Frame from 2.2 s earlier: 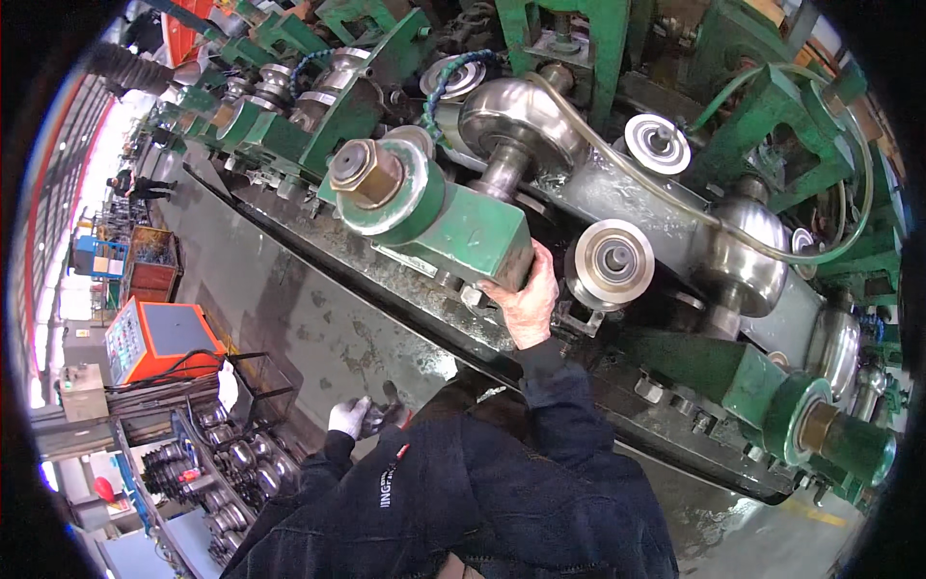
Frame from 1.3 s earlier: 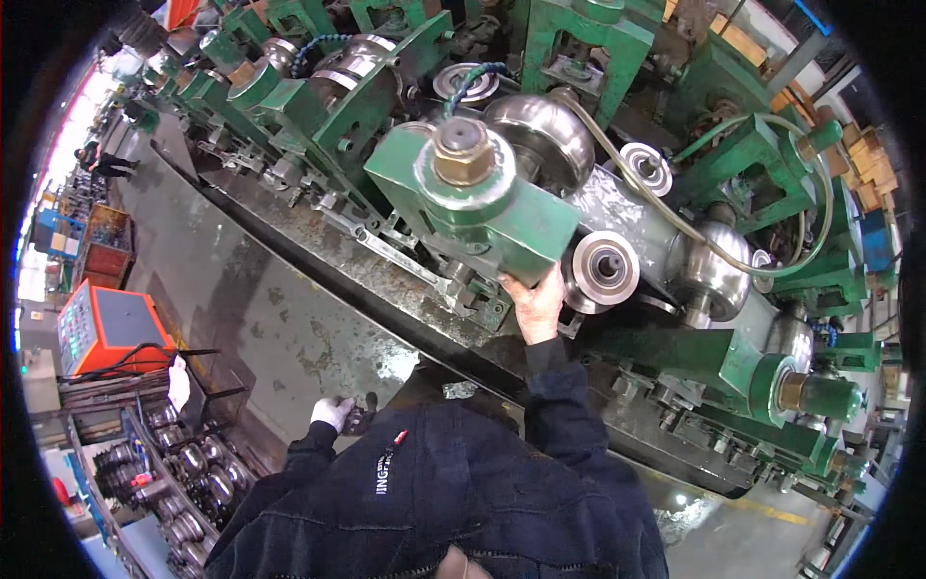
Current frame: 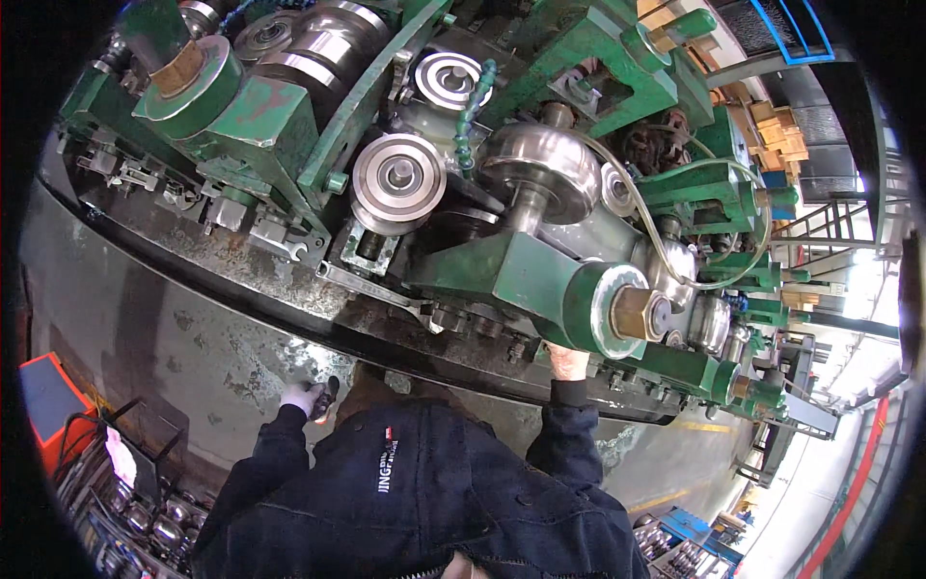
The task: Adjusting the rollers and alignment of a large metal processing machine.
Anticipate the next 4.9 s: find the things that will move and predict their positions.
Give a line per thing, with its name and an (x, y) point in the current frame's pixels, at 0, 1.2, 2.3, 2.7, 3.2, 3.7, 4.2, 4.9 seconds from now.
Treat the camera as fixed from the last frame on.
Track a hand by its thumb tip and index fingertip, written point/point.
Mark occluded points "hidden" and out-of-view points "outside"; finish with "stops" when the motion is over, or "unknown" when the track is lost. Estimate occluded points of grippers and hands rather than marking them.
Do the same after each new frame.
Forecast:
dirty work glove with orange cuff: (324, 398) (328, 400) (321, 400) (322, 399) (321, 401) (321, 402) (334, 393) (371, 417)
left hand: (320, 386)/(314, 390) (326, 386)/(317, 392) (319, 388)/(309, 392) (319, 387)/(311, 392) (318, 391)/(310, 396) (317, 391)/(308, 394) (332, 382)/(318, 383) (375, 419)/(355, 420)
right hand: (539, 328)/(567, 303) (509, 355)/(500, 353) (492, 317)/(476, 324) (493, 317)/(478, 323) (492, 318)/(473, 324) (483, 318)/(463, 336) (558, 379)/(548, 381) (627, 367)/(608, 369)

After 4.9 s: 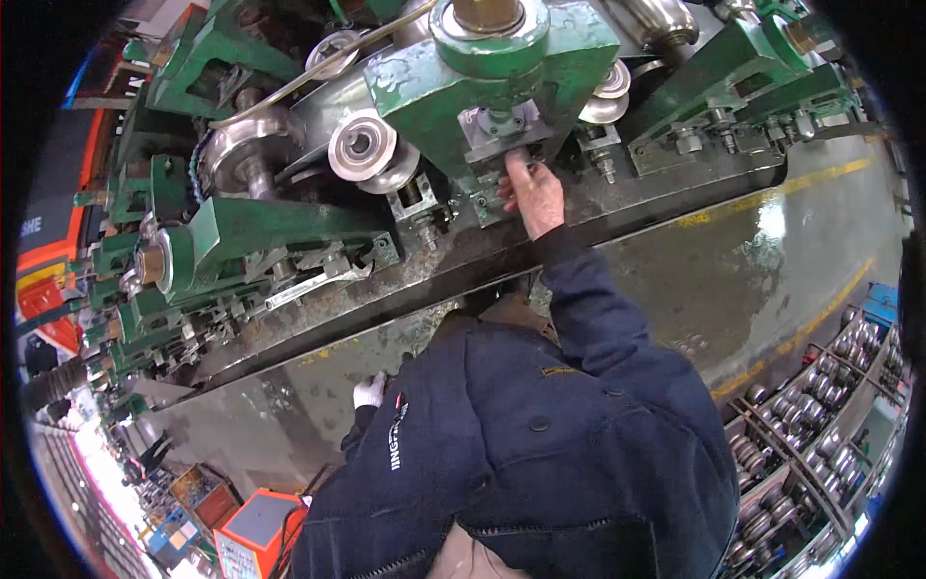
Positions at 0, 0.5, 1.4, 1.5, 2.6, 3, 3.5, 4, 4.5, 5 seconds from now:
dirty work glove with orange cuff: (381, 373) (402, 375) (398, 391) (399, 392) (398, 377) hidden hidden hidden hidden hidden
left hand: (380, 373)/(378, 382) (387, 365)/(385, 374) (383, 382)/(386, 390) (384, 382)/(387, 391) (381, 374)/(383, 383) (381, 364)/(379, 371) (373, 353)/(371, 359) (401, 327)/(392, 333) (459, 326)/(446, 335) (491, 320)/(475, 332)
right hand: (511, 155)/(510, 175) (515, 156)/(507, 176) (510, 185)/(536, 184) (510, 186)/(535, 185) (553, 169)/(567, 141) (563, 165)/(570, 142) (574, 131)/(584, 92) (585, 132)/(592, 98) (759, 107)/(745, 100) (754, 95)/(729, 99)

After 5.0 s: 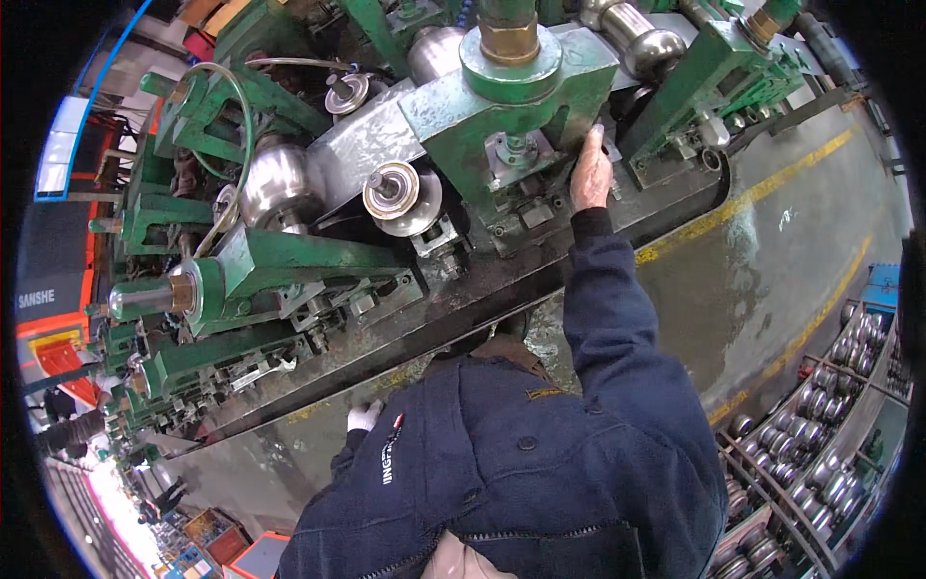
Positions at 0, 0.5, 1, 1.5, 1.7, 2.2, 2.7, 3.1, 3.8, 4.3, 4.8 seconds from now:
dirty work glove with orange cuff: hidden hidden (396, 424) (410, 412) (414, 413) (416, 405) hidden hidden hidden hidden (512, 382)
left hand: (378, 402)/(372, 411) (384, 405)/(380, 415) (386, 406)/(382, 416) (397, 404)/(396, 410) (401, 402)/(401, 409) (402, 395)/(403, 402) (405, 394)/(401, 400) (411, 374)/(404, 379) (473, 378)/(460, 385) (504, 355)/(492, 364) (508, 368)/(497, 380)
right hand: (599, 130)/(581, 144) (599, 134)/(583, 151) (578, 185)/(567, 178) (457, 239)/(447, 211) (489, 229)/(475, 205) (513, 220)/(489, 194) (496, 250)/(493, 237) (636, 218)/(634, 225) (751, 106)/(728, 105) (746, 96)/(723, 100) (739, 95)/(717, 104)

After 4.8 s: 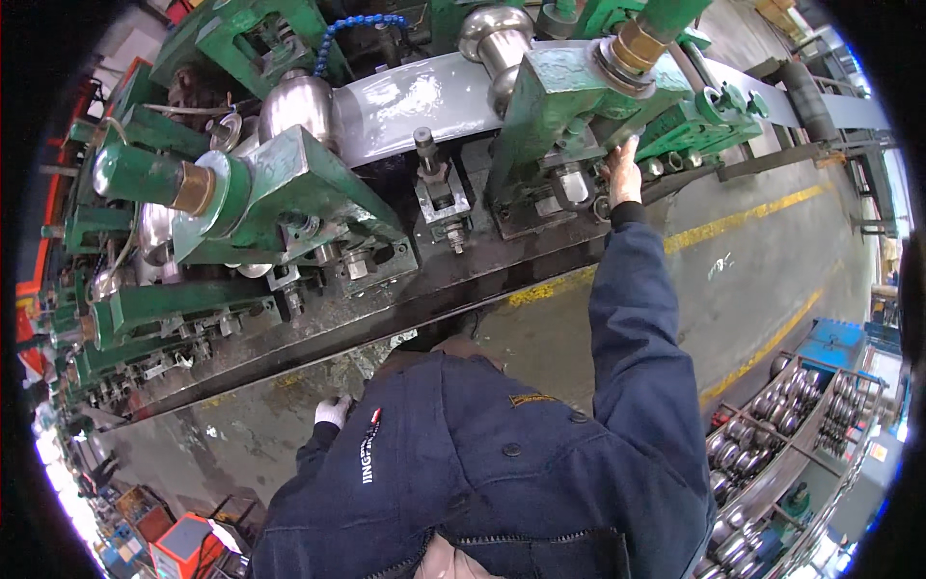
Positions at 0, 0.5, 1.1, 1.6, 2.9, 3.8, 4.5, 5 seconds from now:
dirty work glove with orange cuff: (352, 410) (354, 408) (365, 370) (456, 341) (774, 312) (827, 248) (853, 237) (861, 237)
left hand: (347, 397)/(341, 405) (348, 393)/(342, 401) (362, 359)/(351, 358) (468, 325)/(454, 318) (788, 282)/(778, 284) (822, 228)/(817, 227) (856, 239)/(853, 238) (863, 236)/(861, 235)
right hand: (634, 137)/(613, 145) (635, 137)/(618, 144) (597, 278)/(583, 281) (693, 359)/(679, 326) (772, 340)/(769, 337) (836, 266)/(834, 263) (853, 242)/(852, 243) (861, 241)/(861, 239)

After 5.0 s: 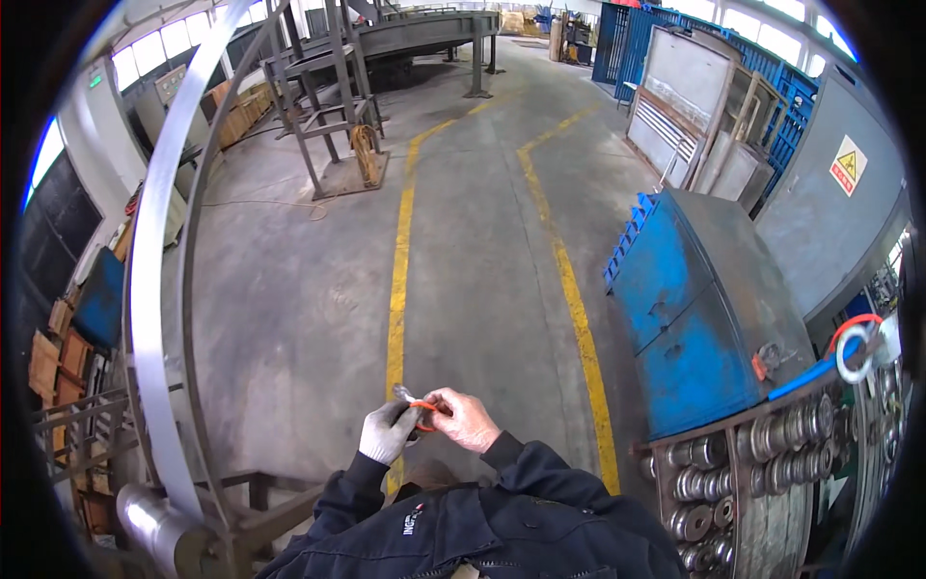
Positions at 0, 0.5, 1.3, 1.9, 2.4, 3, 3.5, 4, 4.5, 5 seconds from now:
dirty work glove with orange cuff: (420, 411) (471, 218) (495, 118) (499, 77) (499, 70) (502, 61) (496, 54) (504, 47) (513, 43) (514, 40)
left hand: (416, 410)/(417, 408) (468, 222)/(468, 230) (495, 113)/(496, 119) (504, 83)/(502, 83) (502, 69)/(500, 69) (507, 59)/(505, 61) (508, 53)/(506, 55) (511, 47)/(510, 49) (514, 42)/(514, 45) (516, 42)/(517, 45)
right hand: (436, 415)/(432, 401) (474, 207)/(479, 202) (500, 119)/(497, 118) (507, 77)/(502, 77) (498, 73)/(494, 73) (500, 63)/(496, 65) (498, 51)/(492, 56) (502, 47)/(496, 49) (516, 41)/(509, 43) (516, 36)/(510, 36)

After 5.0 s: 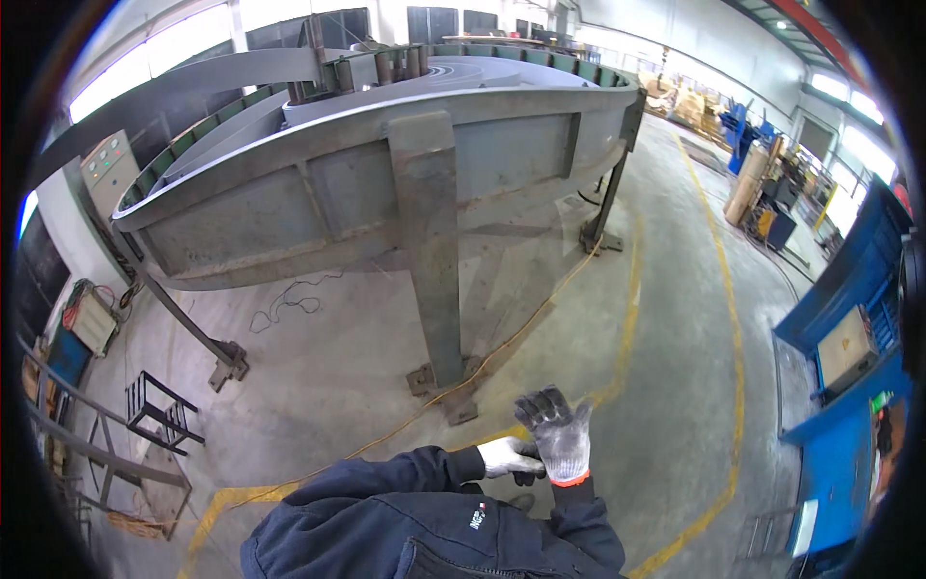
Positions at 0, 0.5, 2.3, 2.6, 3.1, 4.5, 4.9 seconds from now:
dirty work glove with orange cuff: (557, 433) (628, 331) hidden hidden hidden hidden hidden
left hand: (543, 468)/(547, 467) (625, 367)/(626, 369) (642, 218)/(638, 219) (596, 248)/(590, 252) (580, 258)/(579, 267) stops
right hand: (591, 407)/(551, 393) (649, 298)/(616, 294) (642, 184)/(638, 190) (655, 220)/(653, 227) (657, 247)/(655, 253) (632, 220)/(633, 223) (635, 220)/(637, 224)

